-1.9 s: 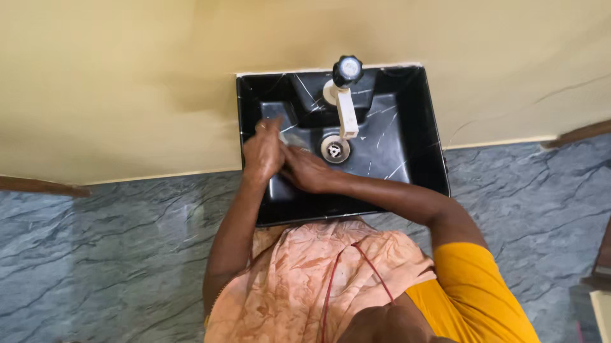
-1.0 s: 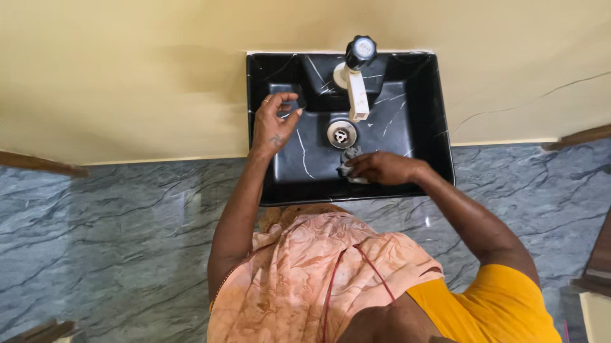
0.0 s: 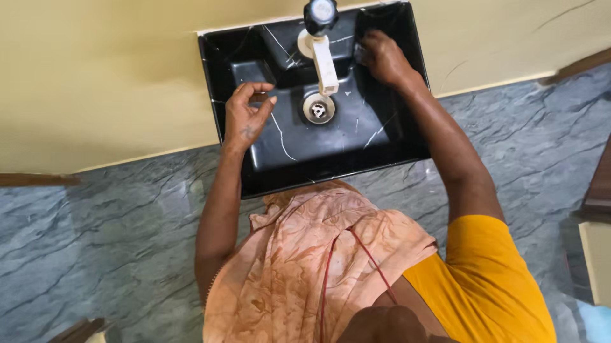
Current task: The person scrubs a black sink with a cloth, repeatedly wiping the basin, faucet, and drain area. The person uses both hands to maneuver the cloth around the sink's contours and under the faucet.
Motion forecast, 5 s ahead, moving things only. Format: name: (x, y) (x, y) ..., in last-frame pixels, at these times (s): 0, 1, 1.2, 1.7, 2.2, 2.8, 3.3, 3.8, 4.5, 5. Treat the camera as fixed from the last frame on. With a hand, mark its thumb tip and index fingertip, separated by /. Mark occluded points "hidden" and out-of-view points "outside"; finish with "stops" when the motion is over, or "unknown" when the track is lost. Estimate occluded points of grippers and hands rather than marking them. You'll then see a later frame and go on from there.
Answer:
grey cleaning cloth: (361, 51) (288, 109) (311, 111) (302, 114) (327, 44) (323, 82) (332, 40) (332, 56) (263, 50) (265, 44)
left hand: (274, 98)/(270, 86) (250, 73)/(250, 69) (267, 98)/(266, 94) (281, 118)/(279, 111) (283, 118)/(282, 109) (277, 113)/(276, 104) (277, 110)/(280, 102) (278, 106)/(279, 96) (258, 58)/(246, 40) (264, 67)/(265, 56)
right hand: (359, 58)/(362, 42) (311, 114)/(290, 105) (321, 115)/(300, 115) (319, 117)/(306, 115) (332, 69)/(329, 54) (330, 94)/(323, 85) (334, 63)/(338, 45) (341, 79)/(338, 53) (322, 80)/(312, 72) (325, 77)/(315, 69)

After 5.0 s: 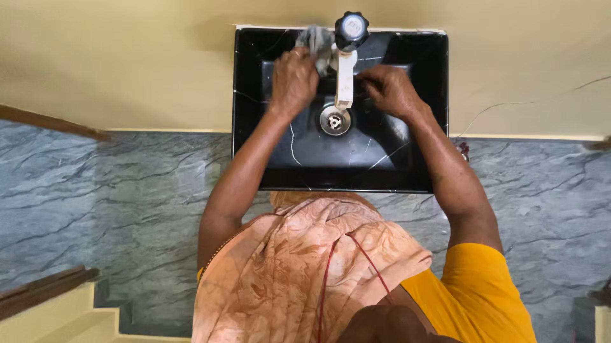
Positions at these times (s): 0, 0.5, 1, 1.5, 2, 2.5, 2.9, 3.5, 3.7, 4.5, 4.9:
grey cleaning cloth: (316, 47) (299, 42) (287, 58) (292, 70) (349, 107) (377, 84) (391, 79) (382, 115) (418, 47) (414, 49) (398, 65)
left hand: (311, 68)/(313, 57) (306, 52)/(287, 34) (293, 67)/(284, 62) (290, 83)/(287, 72) (324, 117)/(341, 99) (314, 108)/(319, 92) (314, 108)/(316, 92) stops
right hand: (367, 86)/(359, 77) (368, 86)/(359, 79) (368, 86)/(360, 79) (366, 86)/(361, 81) (371, 108)/(363, 97) (381, 77)/(382, 53) (403, 51)/(399, 36) (389, 106)/(388, 85) (416, 56)/(431, 28) (415, 61)/(421, 46) (400, 95)/(399, 87)

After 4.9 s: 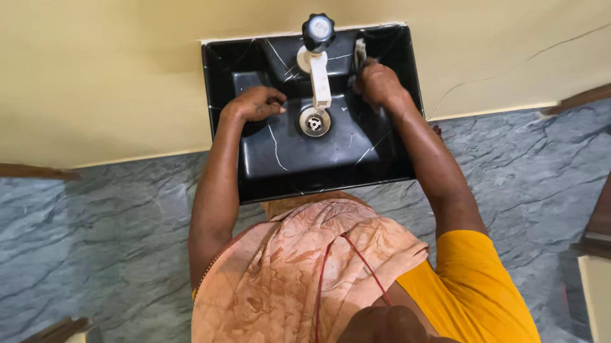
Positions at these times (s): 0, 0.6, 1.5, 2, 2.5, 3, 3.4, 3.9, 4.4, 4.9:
grey cleaning cloth: (360, 63) (360, 81) (375, 87) (341, 58) (342, 64) (346, 71) (365, 49) (310, 118) (277, 46) (279, 49)
left hand: (283, 112)/(283, 98) (282, 113)/(282, 101) (281, 114)/(281, 102) (281, 115)/(281, 104) (282, 116)/(280, 104) (283, 115)/(282, 102) (281, 114)/(280, 104) (302, 128)/(302, 108) (276, 59)/(250, 24) (274, 62)/(278, 51)
right hand: (367, 91)/(364, 84) (371, 114)/(366, 94) (371, 79)/(371, 69) (342, 65)/(334, 47) (343, 70)/(338, 61) (351, 74)/(350, 67) (355, 56)/(361, 50) (309, 115)/(303, 103) (327, 110)/(322, 98) (333, 117)/(325, 100)

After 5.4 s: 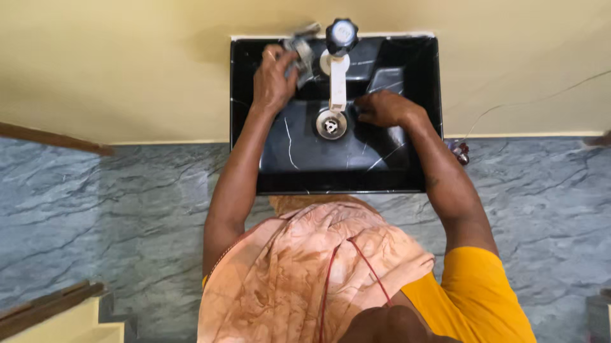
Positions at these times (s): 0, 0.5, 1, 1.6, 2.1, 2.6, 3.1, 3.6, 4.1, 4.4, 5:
grey cleaning cloth: (301, 53) (277, 55) (277, 75) (355, 126) (355, 121) (342, 105) (330, 134) (326, 127) (278, 70) (282, 69) (284, 73)
left hand: (297, 69)/(295, 55) (279, 76)/(268, 54) (278, 94)/(275, 81) (329, 134)/(343, 116) (292, 103)/(291, 93) (295, 106)/(293, 97) (295, 108)/(294, 97) (298, 114)/(296, 104) (257, 66)/(258, 37) (282, 82)/(272, 57) (278, 78)/(277, 70)
right hand: (359, 119)/(354, 103) (362, 119)/(358, 104) (363, 120)/(356, 104) (359, 127)/(355, 109) (357, 116)/(365, 104) (356, 113)/(360, 111) (344, 145)/(323, 141) (337, 145)/(324, 128) (320, 160)/(302, 147) (326, 159)/(310, 147) (328, 156)/(312, 146)

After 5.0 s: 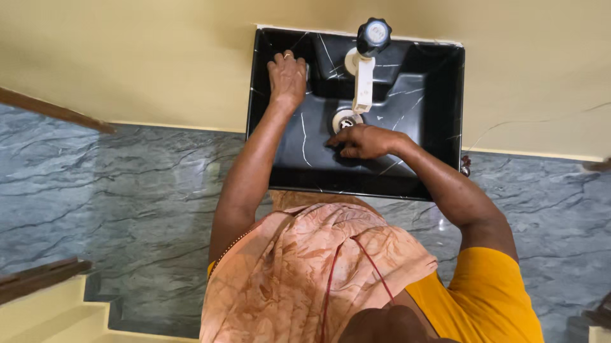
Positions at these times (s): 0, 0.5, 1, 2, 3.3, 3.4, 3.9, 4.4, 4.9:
grey cleaning cloth: (305, 70) (298, 151) (275, 129) (406, 134) (384, 105) (376, 113) (332, 128) (390, 94) (399, 124)
left hand: (297, 74)/(297, 66) (310, 102)/(309, 94) (302, 59)/(298, 49) (307, 73)/(304, 64) (303, 81)/(301, 70) (303, 83)/(301, 71) (303, 83)/(301, 72) (304, 84)/(303, 73) (308, 88)/(307, 76)
right hand: (343, 156)/(328, 144) (315, 155)/(306, 135) (280, 130)/(277, 108) (412, 131)/(411, 124) (394, 112)/(391, 103) (385, 127)/(372, 116) (349, 133)/(331, 129) (391, 106)/(388, 83) (408, 132)/(403, 129)

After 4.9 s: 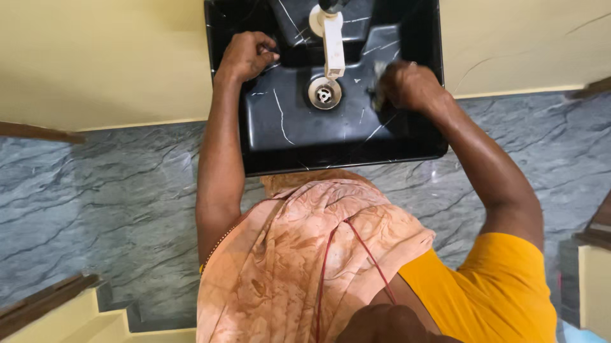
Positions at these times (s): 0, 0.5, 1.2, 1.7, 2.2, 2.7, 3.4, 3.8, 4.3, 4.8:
grey cleaning cloth: (380, 86) (375, 48) (352, 18) outside (352, 13) (348, 19) outside outside (348, 23) (300, 88)
left hand: (274, 60)/(271, 46) (275, 60)/(271, 48) (275, 60)/(269, 47) (275, 63)/(271, 50) (279, 65)/(274, 51) (279, 68)/(273, 54) (281, 68)/(277, 57) (280, 69)/(275, 56) (282, 68)/(275, 57) (301, 91)/(300, 82)
right hand: (390, 94)/(385, 90) (391, 57)/(390, 44) (365, 17)/outside outside (360, 23)/outside (353, 35)/(352, 28) outside outside (361, 36)/(346, 28) (313, 108)/(295, 78)

